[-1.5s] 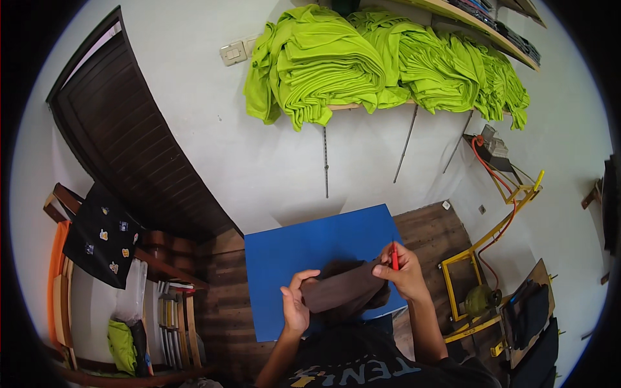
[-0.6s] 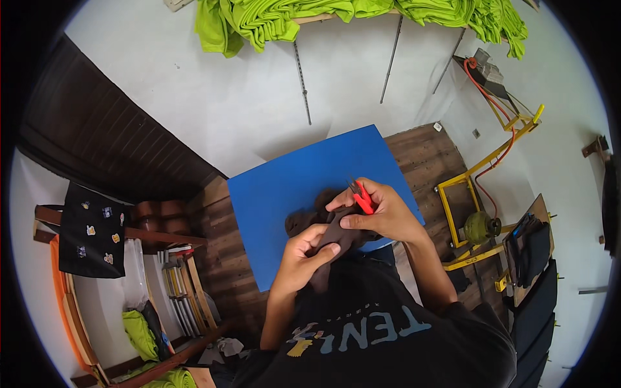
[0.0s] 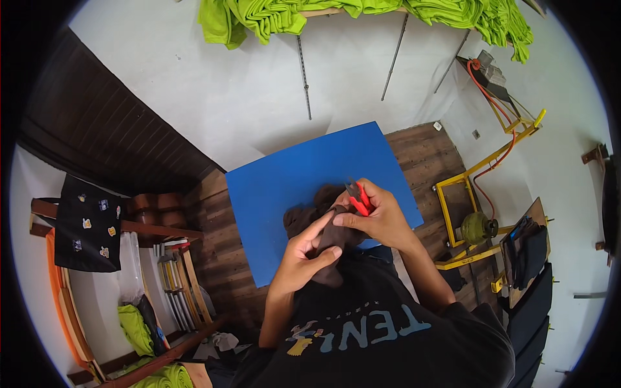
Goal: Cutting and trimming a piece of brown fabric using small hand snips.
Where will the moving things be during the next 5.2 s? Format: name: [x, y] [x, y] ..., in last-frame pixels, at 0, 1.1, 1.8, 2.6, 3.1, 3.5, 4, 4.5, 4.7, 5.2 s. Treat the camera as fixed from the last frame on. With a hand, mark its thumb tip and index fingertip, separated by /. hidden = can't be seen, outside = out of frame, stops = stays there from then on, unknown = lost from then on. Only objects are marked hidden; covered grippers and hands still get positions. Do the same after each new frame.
brown fabric garment: [328, 238] [348, 220] [348, 244] [331, 225] [332, 226] [329, 226] stops
red-handled thread snips: [358, 199] [418, 173] [381, 185] [374, 188] [364, 203] [358, 208] [349, 208] [353, 199] [355, 202] [346, 210]
left hand: [337, 249]/[332, 210] [310, 243]/[297, 233] [327, 249]/[334, 224] [301, 229]/[319, 211] [310, 235]/[330, 218] [312, 239]/[329, 224] [314, 232]/[331, 218] [306, 233]/[326, 215] [307, 232]/[327, 214] [311, 229]/[329, 214]
right hand: [339, 220]/[346, 202] [395, 165]/[403, 162] [353, 194]/[363, 184] [362, 198]/[374, 186] [356, 211]/[365, 197] [350, 214]/[360, 204] [343, 214]/[354, 206] [345, 204]/[356, 194] [346, 206]/[358, 198] [338, 215]/[351, 207]

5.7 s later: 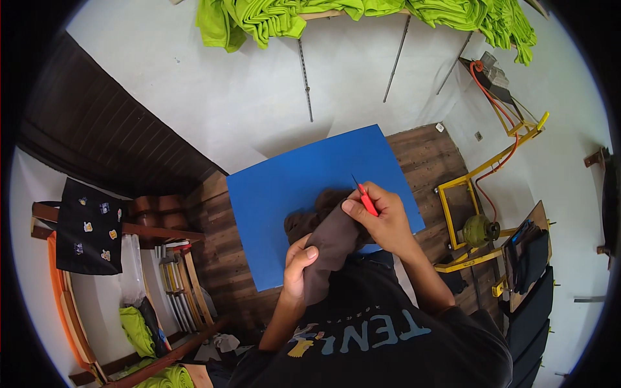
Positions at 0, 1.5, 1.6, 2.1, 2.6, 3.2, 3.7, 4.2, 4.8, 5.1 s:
red-handled thread snips: [365, 198] [350, 223] [349, 224] [368, 210] [365, 216] [362, 220] [379, 206] [382, 204] [365, 223] [366, 225]
left hand: [310, 247]/[331, 231] [311, 243]/[328, 225] [312, 242]/[329, 225] [297, 241]/[322, 220] [302, 250]/[323, 234] [301, 253]/[322, 232] [299, 255]/[325, 238] [297, 256]/[321, 239] [300, 263]/[320, 248] [304, 264]/[319, 256]
right hand: [345, 203]/[351, 200] [340, 230]/[358, 225] [339, 232]/[357, 226] [354, 221]/[371, 216] [352, 226]/[372, 222] [352, 229]/[370, 224] [357, 213]/[366, 209] [365, 215]/[372, 210] [357, 234]/[374, 227] [356, 234]/[376, 230]

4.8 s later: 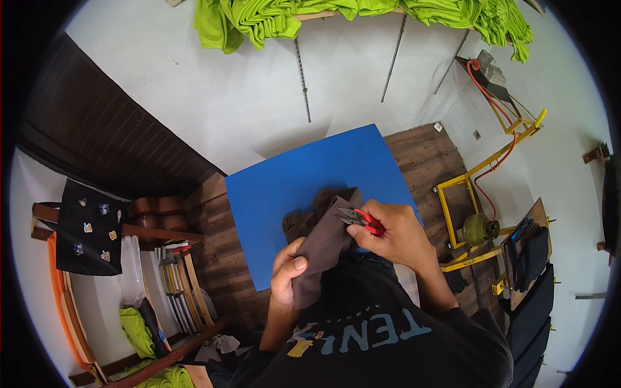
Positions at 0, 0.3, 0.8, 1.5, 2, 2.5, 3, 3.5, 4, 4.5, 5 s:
red-handled thread snips: [361, 219] [362, 221] [369, 225] [363, 224] [364, 236] [372, 217] [365, 220] [366, 224] [361, 221] [362, 221] [369, 215]
left hand: [296, 260]/[316, 245] [299, 260]/[315, 253] [280, 254]/[304, 239] [288, 256]/[310, 243] [296, 256]/[317, 245] [300, 260]/[319, 250] [298, 262]/[317, 250] [296, 262]/[316, 249] [295, 257]/[316, 246] [298, 262]/[319, 244] [298, 257]/[318, 245]
right hand: [352, 230]/[370, 224] [352, 230]/[372, 226] [357, 238]/[373, 222] [354, 235]/[371, 226] [355, 247]/[370, 233] [359, 232]/[376, 224] [354, 231]/[371, 223] [356, 233]/[376, 230] [350, 234]/[368, 226] [351, 230]/[370, 226] [356, 222]/[374, 221]

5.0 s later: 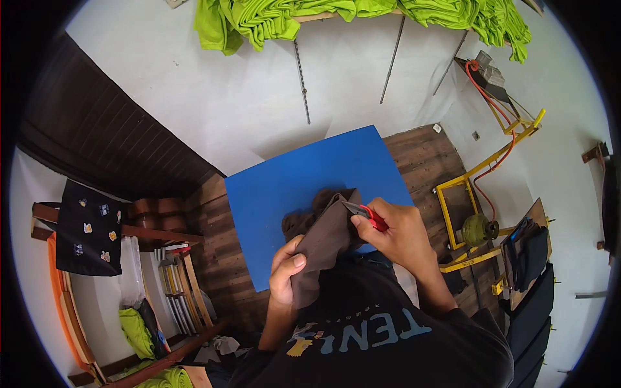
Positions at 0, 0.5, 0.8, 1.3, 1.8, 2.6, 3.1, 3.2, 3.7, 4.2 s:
brown fabric garment: [323, 239] [320, 239] [321, 239] [320, 238] [324, 231] [328, 226] [332, 225] [335, 223] [337, 226] [317, 229]
red-handled thread snips: [368, 214] [361, 220] [362, 221] [371, 214] [357, 216] [367, 186] [385, 180] [390, 179] [389, 174] [348, 200]
left hand: [297, 256]/[317, 244] [294, 260]/[314, 246] [296, 260]/[316, 249] [292, 255]/[314, 244] [307, 241]/[330, 221] [295, 223]/[322, 203] [277, 228]/[307, 211] [285, 236]/[316, 210] [295, 246]/[326, 218] [278, 247]/[309, 213]
right hand: [355, 222]/[373, 220] [352, 230]/[368, 225] [353, 229]/[369, 225] [357, 221]/[375, 223] [344, 226]/[364, 222] [349, 190]/[352, 186] [365, 183]/[367, 185] [369, 183]/[371, 187] [368, 175]/[371, 177] [339, 208]/[350, 197]

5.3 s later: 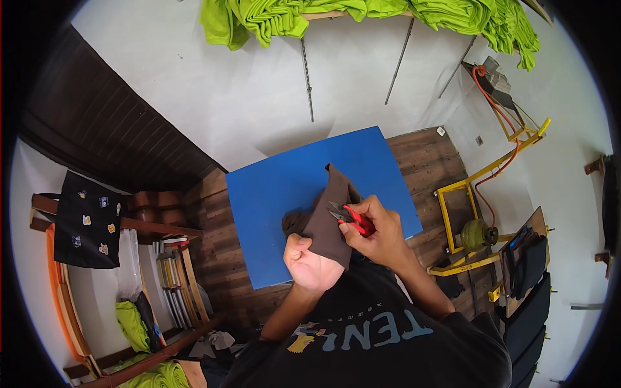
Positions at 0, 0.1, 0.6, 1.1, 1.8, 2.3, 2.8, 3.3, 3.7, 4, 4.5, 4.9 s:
brown fabric garment: [328, 221] [327, 223] [334, 216] [333, 215] [338, 217] [346, 208] [350, 175] [312, 213] [317, 236] [320, 238] [320, 235] [321, 232]
red-handled thread snips: [350, 217] [351, 221] [349, 238] [342, 246] [381, 179] [406, 155] [459, 136] [300, 277] [359, 199] [356, 203] [348, 213] [348, 224]
left hand: [298, 241]/[328, 207] [298, 240]/[331, 209] [277, 225]/[332, 202] [276, 224]/[330, 202] [325, 235]/[341, 203] [315, 191]/[311, 197] [287, 118]/[283, 119] [301, 164]/[316, 146] [322, 176]/[335, 170] [329, 181]/[344, 165] [325, 170]/[343, 157] [323, 173]/[342, 160]
right hand: [343, 224]/[355, 213] [342, 229]/[354, 217] [342, 245]/[352, 230] [343, 253]/[348, 240] [362, 185]/[359, 176] [388, 159]/[389, 159] [424, 140]/[426, 140] [295, 287]/[292, 257] [350, 209]/[360, 189] [348, 207]/[356, 193] [340, 219]/[349, 206] [342, 228]/[345, 214]

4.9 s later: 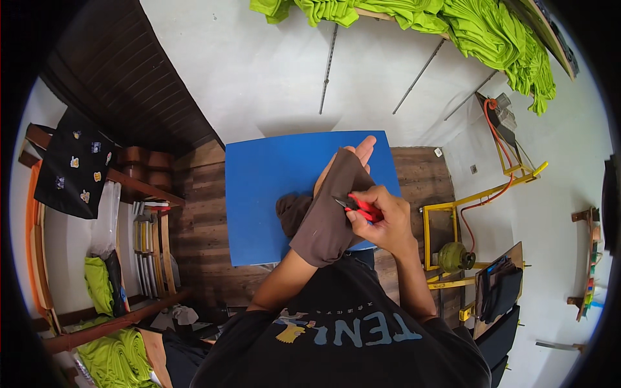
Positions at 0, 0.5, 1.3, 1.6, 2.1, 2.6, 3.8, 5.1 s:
brown fabric garment: [328, 211] [327, 205] [329, 200] [327, 199] [321, 193] [327, 188] stops
red-handled thread snips: [358, 208] [352, 217] [348, 231] [338, 250] [335, 243] [334, 233] [336, 229] [341, 226]
left hand: [343, 153]/[361, 147] [339, 153]/[350, 142] [343, 156]/[354, 138] [333, 155]/[344, 137] [322, 148]/[329, 135] [332, 141]/[341, 132] [341, 143]/[347, 133] [338, 146]/[342, 134]
right hand: [351, 210]/[357, 197] [345, 225]/[355, 206] [341, 237]/[351, 221] [332, 255]/[340, 240] [327, 253]/[334, 231] [329, 242]/[338, 223] [329, 234]/[345, 222] [328, 235]/[347, 219]

